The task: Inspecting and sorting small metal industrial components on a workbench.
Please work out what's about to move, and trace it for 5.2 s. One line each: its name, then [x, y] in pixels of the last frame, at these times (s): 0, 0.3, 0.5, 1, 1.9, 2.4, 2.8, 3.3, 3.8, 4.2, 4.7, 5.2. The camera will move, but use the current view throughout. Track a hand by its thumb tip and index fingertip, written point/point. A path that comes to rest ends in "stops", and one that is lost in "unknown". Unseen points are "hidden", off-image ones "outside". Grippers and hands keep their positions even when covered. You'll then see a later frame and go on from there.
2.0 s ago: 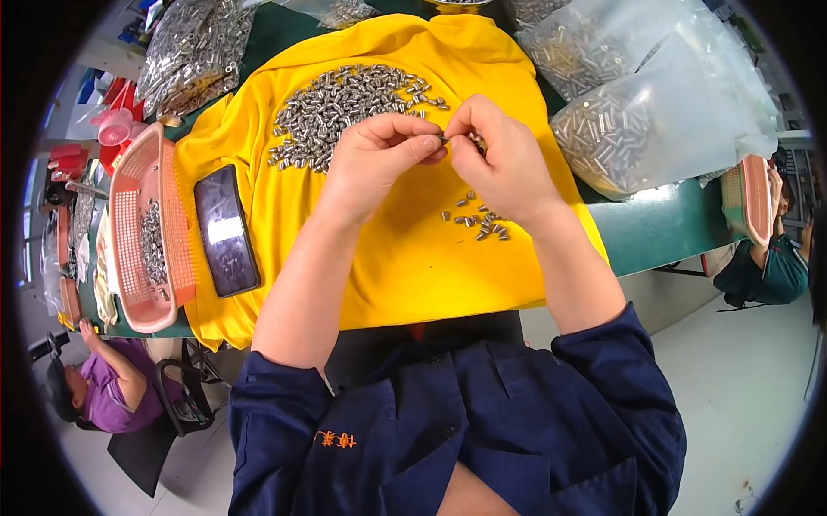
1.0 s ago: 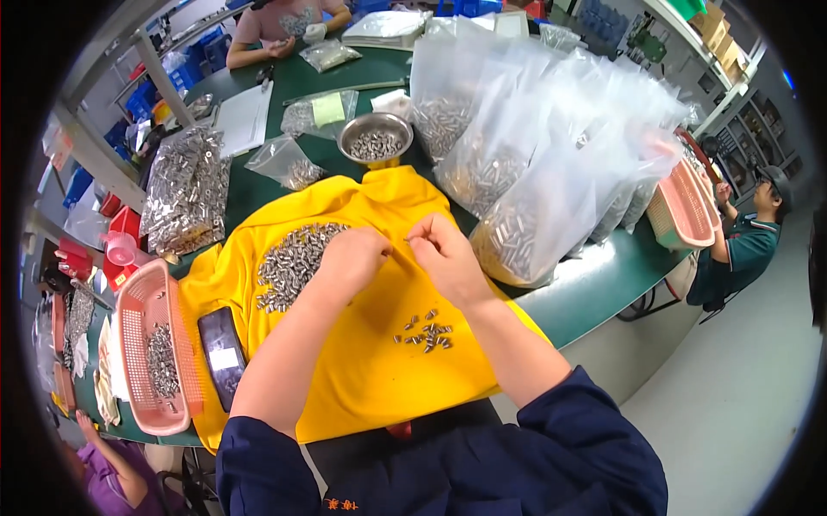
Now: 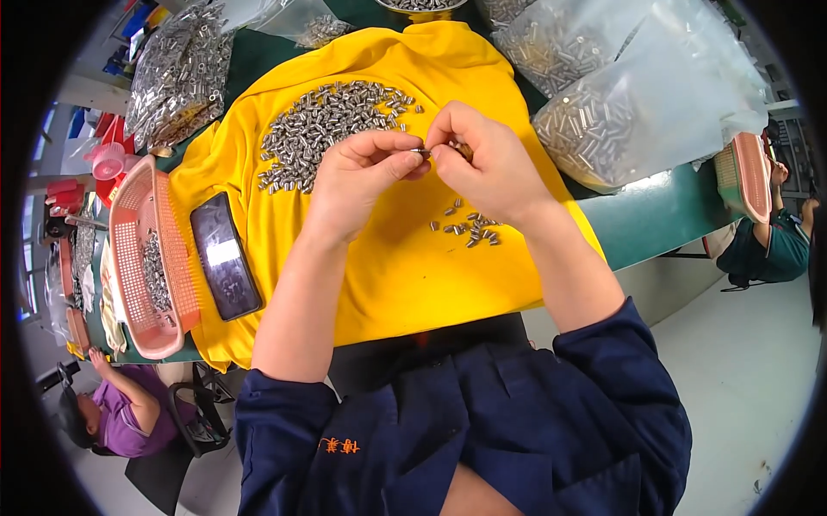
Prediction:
thin metal pin gauge: [437, 151] [433, 149] [431, 145] [433, 147] [429, 150] [443, 131] [425, 142] [431, 146] [432, 135] [468, 92] [453, 105] [424, 148]
small steel cylindrical part: [421, 154] [421, 150] [417, 146] [417, 149] [419, 151] [388, 131] [400, 138] [417, 147] [397, 132] hidden hidden hidden
small steel cylindrical part: hidden hidden hidden hidden hidden hidden hidden hidden hidden hidden [411, 121] [411, 153]
left hand: [408, 154]/[414, 142] [412, 153]/[417, 142] [408, 152]/[410, 142] [401, 155]/[405, 139] [414, 158]/[413, 146] [382, 137]/[386, 123] [392, 142]/[398, 128] [401, 148]/[408, 135] [390, 137]/[392, 124] [426, 157]/[440, 141] [406, 132]/[411, 124] [403, 160]/[405, 146]
right hand: [440, 150]/[440, 147] [438, 147]/[439, 142] [434, 148]/[436, 143] [438, 147]/[439, 143] [434, 153]/[435, 144] [451, 132]/[452, 128] [433, 144]/[435, 141] [435, 148]/[437, 144] [439, 137]/[439, 137] [477, 95]/[476, 96] [459, 110]/[458, 108] [434, 151]/[433, 150]

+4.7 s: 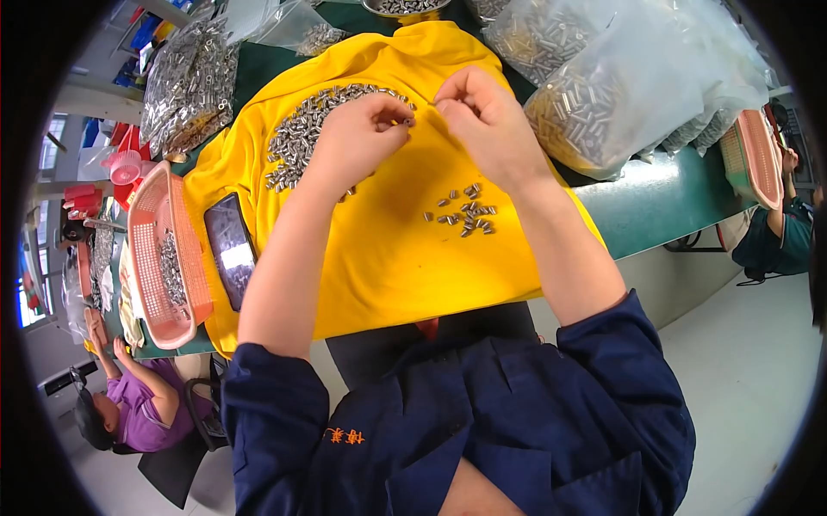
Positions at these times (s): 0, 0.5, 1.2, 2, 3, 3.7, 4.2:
thin metal pin gauge: [438, 103] [414, 146] [419, 146] [413, 141] [447, 101] [436, 106] [421, 149]
small steel cylindrical part: [406, 121] [404, 151] [412, 147] [401, 143] hidden hidden hidden
small steel cylindrical part: hidden [404, 120] [404, 120] [404, 120] [404, 120] [411, 117] [408, 151]
left hand: [401, 132]/[406, 124] [397, 158]/[398, 144] [404, 151]/[404, 140] [386, 146]/[387, 133] [429, 189]/[434, 175] [406, 126]/[408, 117] [406, 157]/[407, 142]
right hand: [443, 107]/[443, 106] [423, 147]/[423, 147] [423, 142]/[426, 140] [420, 140]/[421, 139] [455, 102]/[454, 103] [445, 109]/[445, 108] [425, 147]/[427, 146]

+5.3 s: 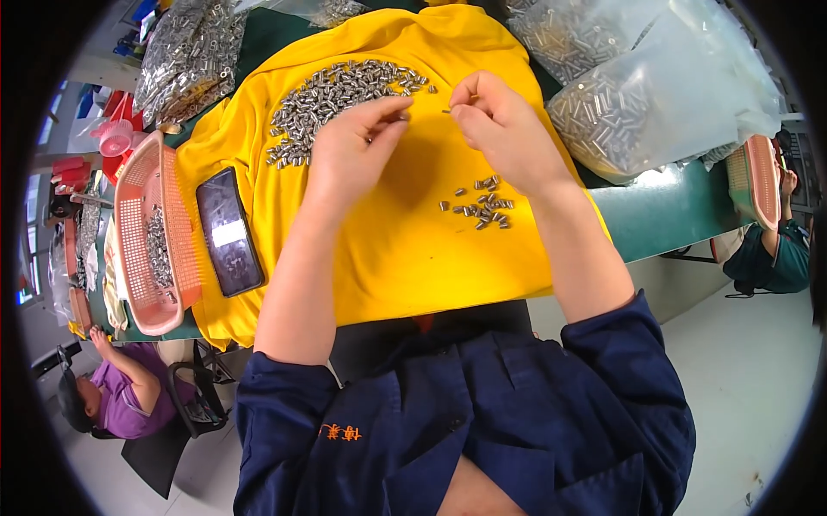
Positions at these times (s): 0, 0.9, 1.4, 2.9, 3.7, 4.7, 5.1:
thin metal pin gauge: [450, 111] [443, 130] [477, 87] [442, 133] [437, 118] [441, 128] [482, 82]
small steel cylindrical part: [403, 116] [433, 129] [432, 144] hidden hidden hidden hidden
small steel cylindrical part: [432, 89] [432, 89] [432, 89] [430, 133] [416, 118] [429, 128] [377, 118]
left hand: [403, 127]/[404, 116] [421, 131]/[426, 118] [423, 146]/[427, 137] [421, 136]/[424, 126] [403, 120]/[411, 108] [414, 127]/[418, 115] [377, 117]/[380, 110]
right hand: [457, 110]/[459, 110] [445, 125]/[447, 126] [483, 96]/[482, 89] [444, 135]/[445, 129] [447, 120]/[449, 120] [445, 126]/[445, 123] [481, 91]/[484, 82]

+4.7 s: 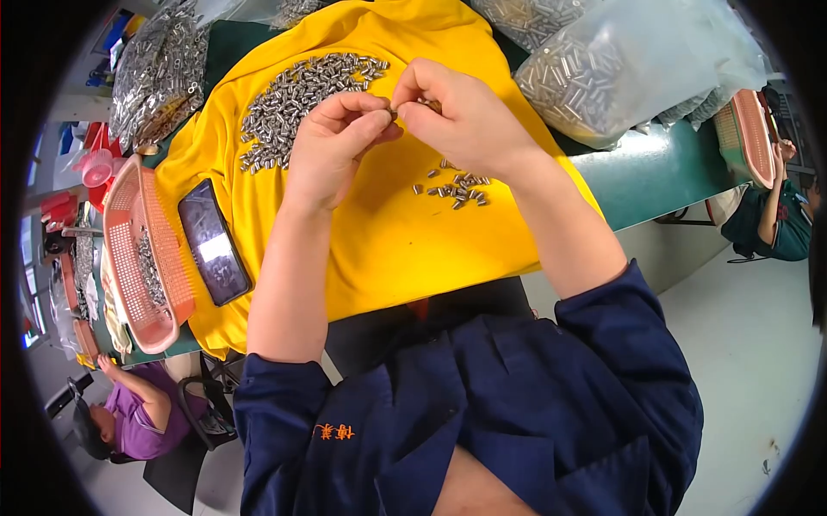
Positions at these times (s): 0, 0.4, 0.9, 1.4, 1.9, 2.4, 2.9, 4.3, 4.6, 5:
thin metal pin gauge: [402, 112] [436, 59] [446, 51] [433, 59] [430, 62] [407, 109] [407, 120] [401, 120] [401, 111] [401, 118]
small steel cylindrical part: [390, 114] [337, 111] hidden hidden hidden hidden hidden hidden hidden hidden
left hand: [376, 115]/[379, 102] [338, 110]/[340, 103] [427, 147]/[436, 133] [359, 103]/[364, 94] [363, 98]/[369, 89] [385, 124]/[387, 111] [391, 127]/[392, 114] [375, 122]/[382, 110] [379, 115]/[384, 103] [380, 123]/[381, 111]
right hand: [405, 109]/[406, 106] [436, 68]/[438, 59] [456, 55]/[454, 51] [442, 65]/[441, 60] [440, 65]/[440, 62] [419, 106]/[417, 106] [417, 116]/[415, 110] [406, 117]/[408, 112] [403, 110]/[407, 104] [402, 116]/[403, 111]

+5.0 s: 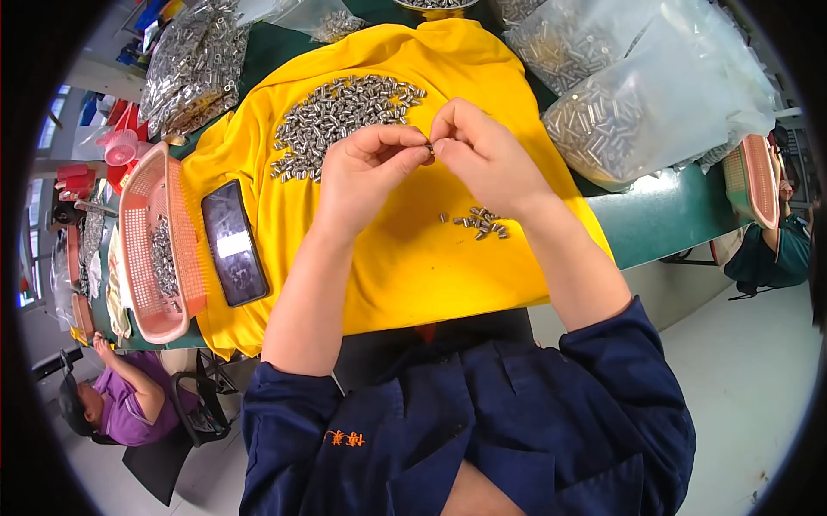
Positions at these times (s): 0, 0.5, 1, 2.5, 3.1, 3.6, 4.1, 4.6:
thin metal pin gauge: [438, 147] [437, 144] [417, 201] [421, 355] [427, 356] [427, 359] [423, 340] [502, 96]
small steel cylindrical part: [428, 147] [428, 144] [410, 202] [400, 345] [419, 353] [422, 353] [413, 337] [262, 2]
left hand: [418, 149]/[420, 137] [419, 146]/[420, 135] [403, 207]/[405, 196] [389, 348]/[398, 337] [403, 354]/[409, 343] [416, 357]/[418, 347] [407, 352]/[407, 342] outside/[257, 3]
right hand: [439, 146]/[441, 141] [444, 143]/[443, 141] [426, 202]/[424, 190] [429, 359]/[428, 355] [433, 357]/[433, 351] [433, 360]/[430, 355] [428, 348]/[430, 337] [508, 106]/[510, 103]

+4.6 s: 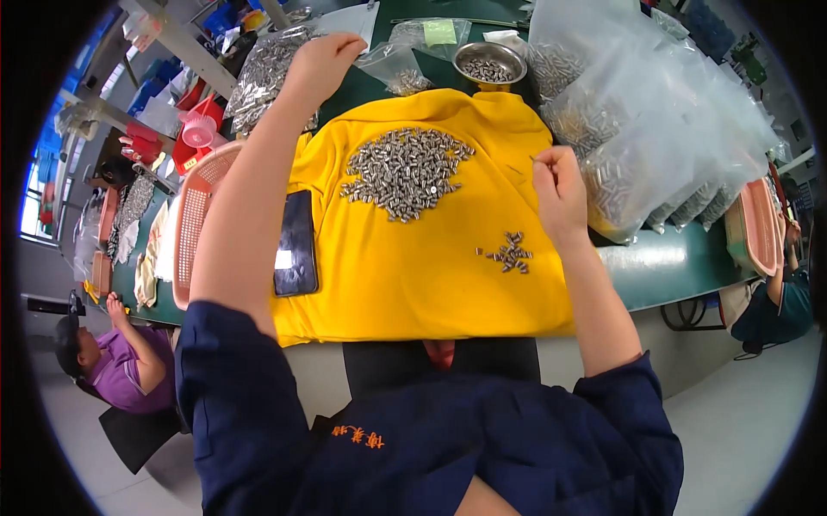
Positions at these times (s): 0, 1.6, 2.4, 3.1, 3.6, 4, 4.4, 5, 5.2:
thin metal pin gauge: [535, 159] [551, 170] [612, 247] [575, 220] [606, 290] [606, 334] [568, 246] [502, 141] [496, 155]
left hand: [363, 46]/[358, 47] [405, 275]/[404, 268] [403, 279]/[403, 274] [403, 285]/[403, 277] [399, 271]/[400, 260] [397, 267]/[396, 258] [391, 265]/[389, 257] [415, 226]/[414, 208] [420, 195]/[421, 178]
right hand: [539, 167]/[540, 164] [549, 175]/[550, 168] [612, 250]/[613, 245] [583, 224]/[582, 215] [608, 300]/[608, 293] [607, 339]/[608, 333] [598, 334]/[599, 333] [503, 150]/[506, 145] [500, 161]/[501, 156]

